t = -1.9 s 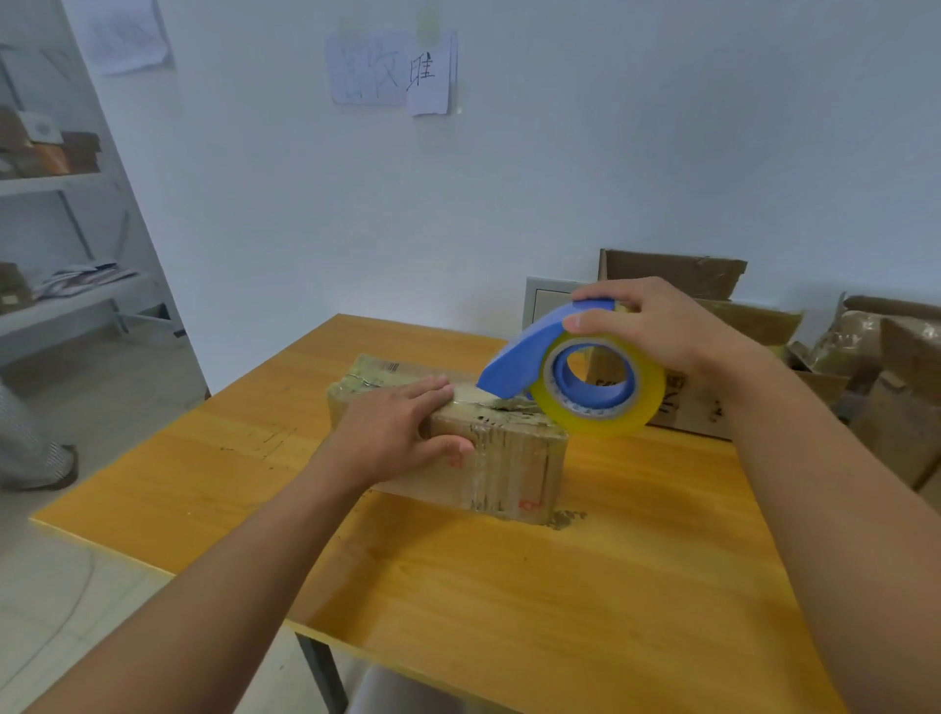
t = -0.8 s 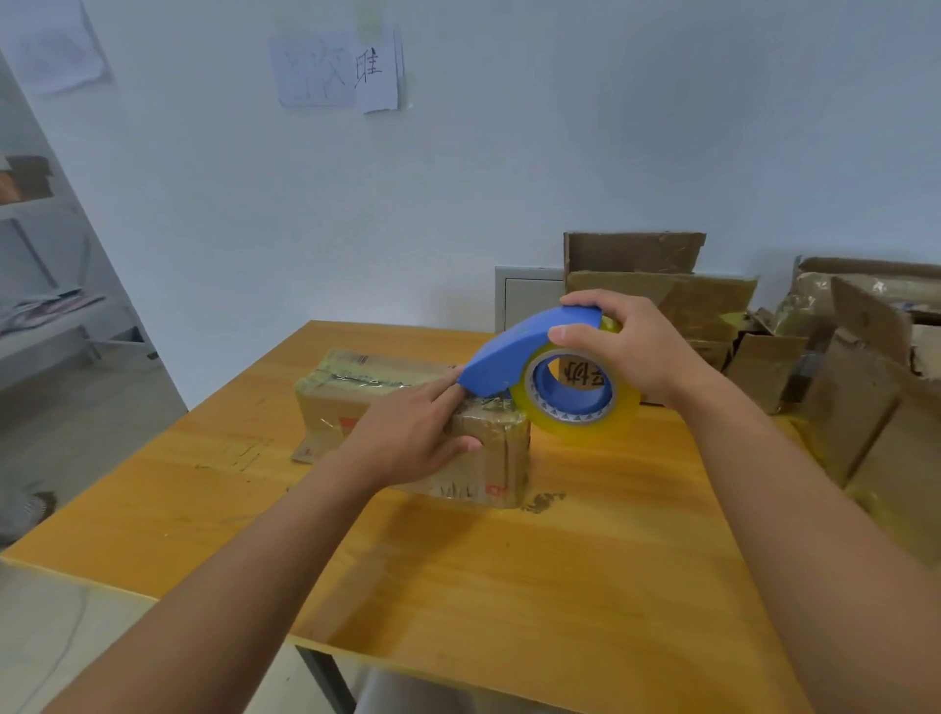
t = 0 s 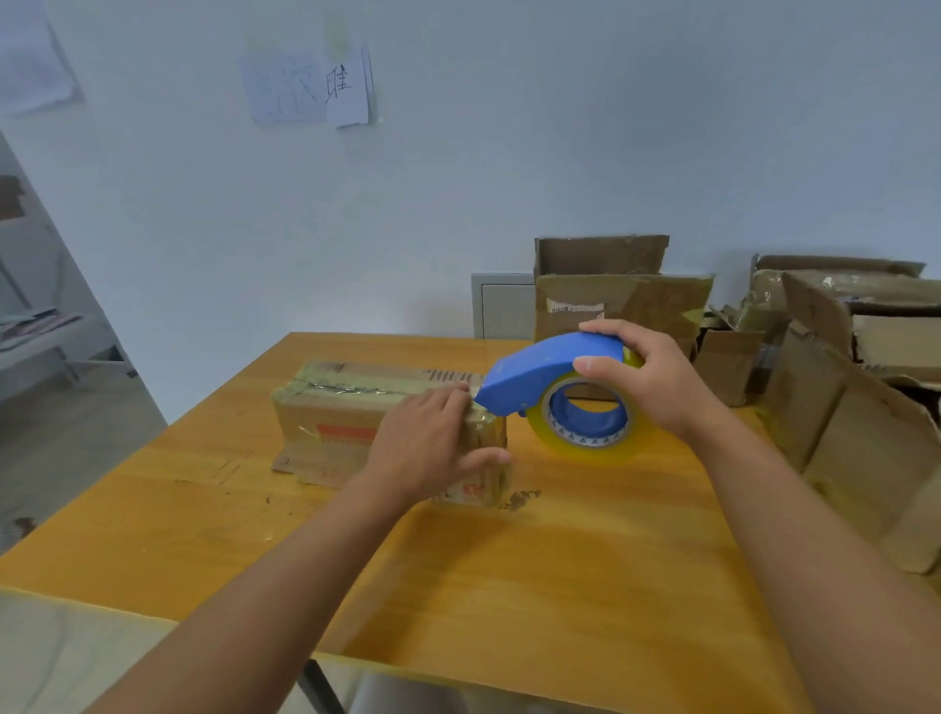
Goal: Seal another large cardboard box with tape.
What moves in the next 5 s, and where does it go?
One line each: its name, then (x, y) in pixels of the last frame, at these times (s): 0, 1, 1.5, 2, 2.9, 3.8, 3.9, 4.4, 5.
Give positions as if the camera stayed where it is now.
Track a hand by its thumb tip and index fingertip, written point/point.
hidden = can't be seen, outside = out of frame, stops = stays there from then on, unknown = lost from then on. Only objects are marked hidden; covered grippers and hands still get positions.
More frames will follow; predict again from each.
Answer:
long narrow cardboard box: (388, 433) (361, 420) (358, 417) (395, 392) (418, 380) (420, 391) stops
blue tape dispenser with tape roll: (568, 393) (559, 430) (563, 435) (544, 421) (543, 424) (553, 422) (551, 424) (543, 400) (476, 345)
left hand: (506, 451)/(468, 396) (447, 409)/(450, 380) (453, 398)/(445, 388) (419, 413)/(425, 380) (425, 411)/(418, 369) (410, 403)/(418, 386) (415, 407)/(420, 382) (423, 409)/(425, 386) (398, 366)/(411, 356)
right hand: (577, 361)/(575, 330) (556, 403)/(561, 369) (543, 390)/(562, 375) (543, 398)/(578, 373) (551, 414)/(582, 384) (574, 406)/(604, 376) (572, 406)/(600, 377) (561, 380)/(584, 351) (499, 305)/(513, 275)

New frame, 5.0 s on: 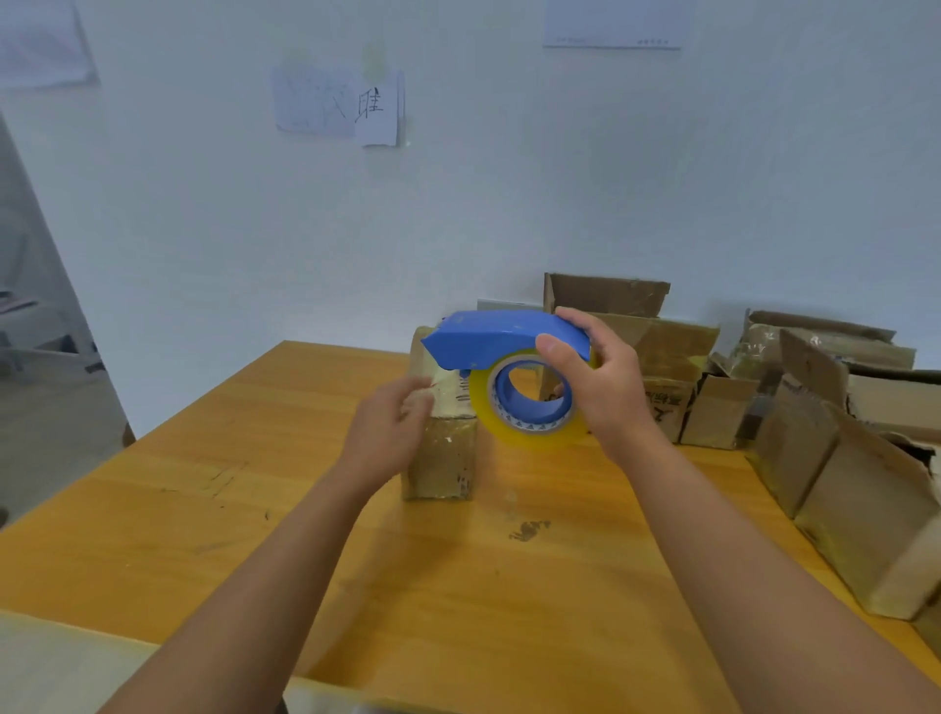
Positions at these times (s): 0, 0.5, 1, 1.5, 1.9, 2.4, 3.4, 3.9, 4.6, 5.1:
long narrow cardboard box: (441, 414) (441, 414) (441, 414) (441, 414) (441, 414) (441, 414) (443, 397) (455, 397) (443, 396) (442, 395)
blue tape dispenser with tape roll: (516, 374) (517, 375) (536, 375) (552, 389) (554, 403) (547, 422) (536, 432) (551, 432) (551, 450) (547, 450)
left hand: (425, 387)/(436, 378) (445, 373)/(455, 381) (451, 374)/(460, 380) (387, 393)/(387, 405) (401, 406)/(393, 425) (393, 400)/(396, 383) (459, 434)/(434, 415) (444, 418)/(444, 406) (469, 430)/(440, 416) (466, 416)/(447, 413)
right hand: (547, 338)/(554, 310) (546, 337)/(553, 312) (563, 341)/(569, 314) (562, 348)/(556, 323) (569, 367)/(556, 341) (564, 388)/(554, 362) (560, 408)/(559, 382) (537, 388)/(539, 386) (562, 413)/(585, 402) (559, 428)/(584, 408)

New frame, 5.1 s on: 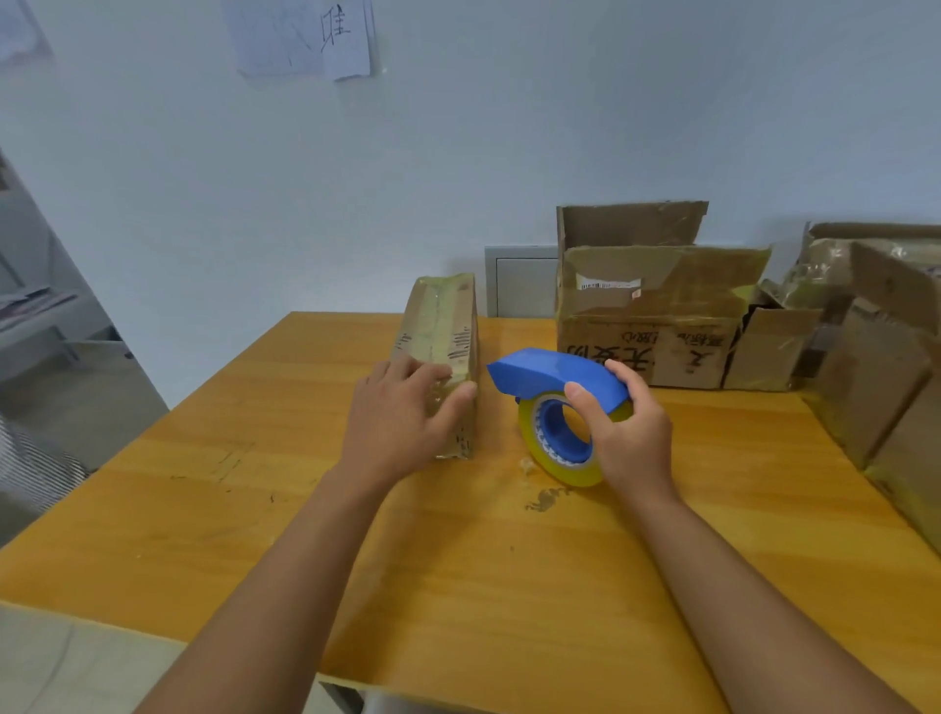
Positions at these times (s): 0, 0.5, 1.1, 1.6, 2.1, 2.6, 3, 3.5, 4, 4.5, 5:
long narrow cardboard box: (437, 361) (439, 364) (430, 365) (412, 367) (351, 380) (362, 375) (395, 367) (404, 364) (378, 374) (368, 377) (429, 379)
blue tape dispenser with tape roll: (562, 412) (558, 414) (562, 415) (560, 417) (561, 415) (564, 415) (575, 411) (583, 409) (602, 401) (597, 405) (584, 407)
left hand: (464, 383)/(447, 378) (460, 385)/(439, 379) (455, 376)/(433, 371) (425, 383)/(418, 374) (418, 379)/(416, 357) (432, 372)/(420, 368) (434, 374)/(433, 362) (405, 393)/(397, 358) (379, 384)/(391, 346) (469, 360)/(446, 352) (433, 376)/(436, 359)
right hand: (573, 387)/(604, 361) (565, 397)/(598, 365) (573, 398)/(605, 367) (569, 399)/(601, 368) (573, 401)/(602, 369) (581, 403)/(603, 369) (590, 395)/(615, 368) (601, 389)/(631, 369) (623, 381)/(659, 365) (618, 382)/(651, 365) (606, 387)/(637, 367)

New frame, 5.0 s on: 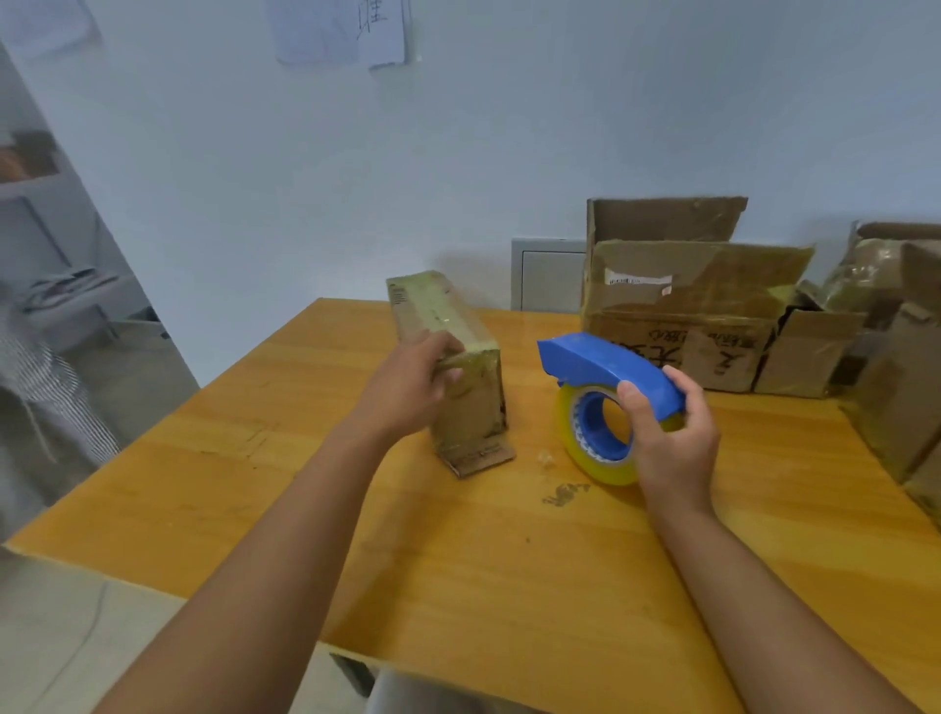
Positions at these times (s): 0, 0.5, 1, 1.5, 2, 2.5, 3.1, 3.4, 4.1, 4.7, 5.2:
long narrow cardboard box: (451, 368) (470, 370) (465, 379) (465, 379) (465, 379) (465, 379) (459, 363) (461, 361) (467, 355) (459, 358) (457, 362)
blue tape dispenser with tape roll: (607, 403) (608, 397) (581, 350) (563, 354) (576, 348) (566, 358) (540, 368) (610, 367) (598, 383) (586, 399) (621, 411)
left hand: (456, 365)/(459, 348) (466, 384)/(467, 356) (439, 289)/(479, 349) (454, 343)/(456, 340) (425, 341)/(413, 359) (409, 345)/(377, 334) (453, 389)/(462, 352) (459, 382)/(462, 356) (503, 349)/(464, 359) (489, 376)/(460, 375) (467, 351)/(461, 341)
right hand: (631, 384)/(665, 365) (631, 381)/(661, 358) (652, 307)/(635, 280) (614, 317)/(607, 270) (595, 303)/(583, 263) (580, 318)/(570, 284) (553, 330)/(559, 301) (624, 334)/(614, 296) (613, 343)/(632, 330) (591, 380)/(629, 358) (580, 430)/(593, 378)

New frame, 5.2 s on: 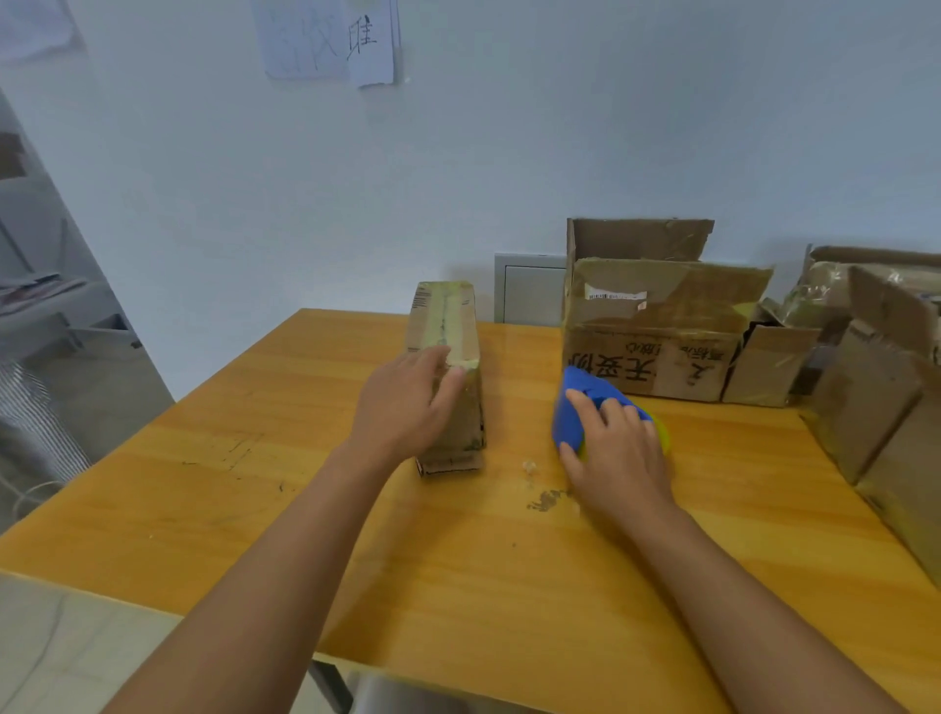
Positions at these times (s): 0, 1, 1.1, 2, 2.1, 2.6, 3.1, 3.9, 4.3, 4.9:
long narrow cardboard box: (445, 372) (437, 373) (437, 373) (438, 371) (438, 372) (436, 370) (439, 368) (443, 369) (439, 276) (449, 328)
left hand: (455, 362)/(449, 352) (389, 378)/(407, 362) (402, 381)/(407, 365) (419, 378)/(405, 374) (419, 379)/(405, 374) (432, 378)/(405, 374) (430, 375)/(422, 362) (424, 345)/(424, 367) (428, 318)/(393, 284) (409, 343)/(418, 333)
right hand: (563, 438)/(575, 388) (475, 374)/(470, 368) (472, 375)/(471, 371) (459, 361)/(473, 377) (452, 371)/(471, 375) (445, 375)/(470, 368) (455, 372)/(470, 373) (457, 337)/(478, 347) (456, 360)/(476, 306) (487, 333)/(476, 329)

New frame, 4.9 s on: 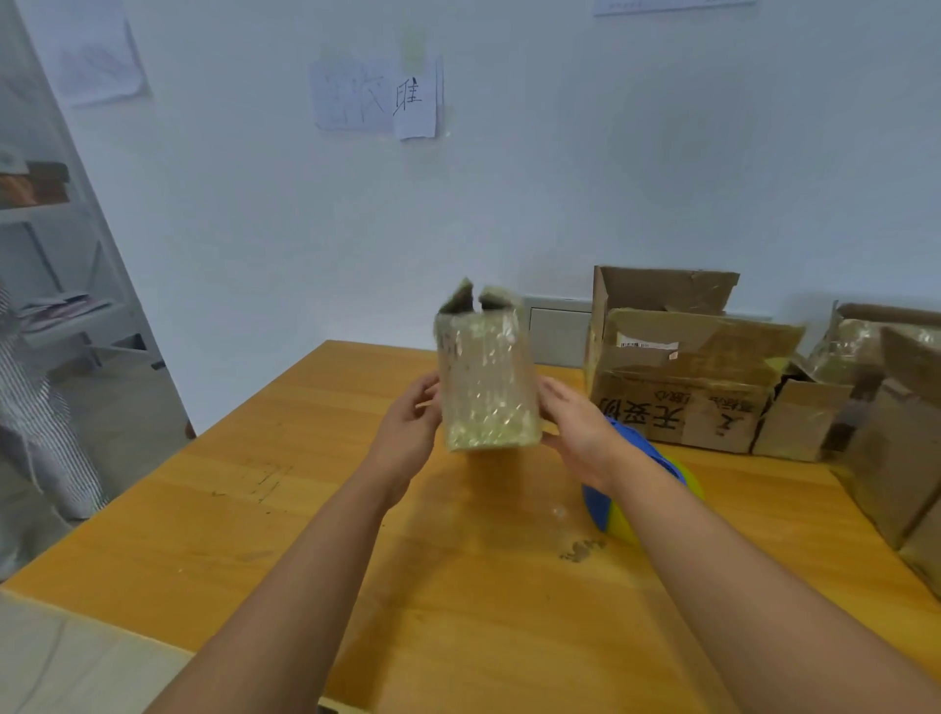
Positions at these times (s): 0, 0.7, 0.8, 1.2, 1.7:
long narrow cardboard box: (487, 372) (494, 411) (493, 409) (501, 403) (532, 373)
left hand: (448, 386)/(456, 376) (464, 390)/(470, 424) (442, 388)/(446, 392) (490, 423)/(455, 376) (527, 387)/(489, 337)
right hand: (526, 379)/(512, 374) (516, 392)/(515, 422) (537, 394)/(534, 391) (538, 399)/(570, 365) (547, 397)/(563, 356)

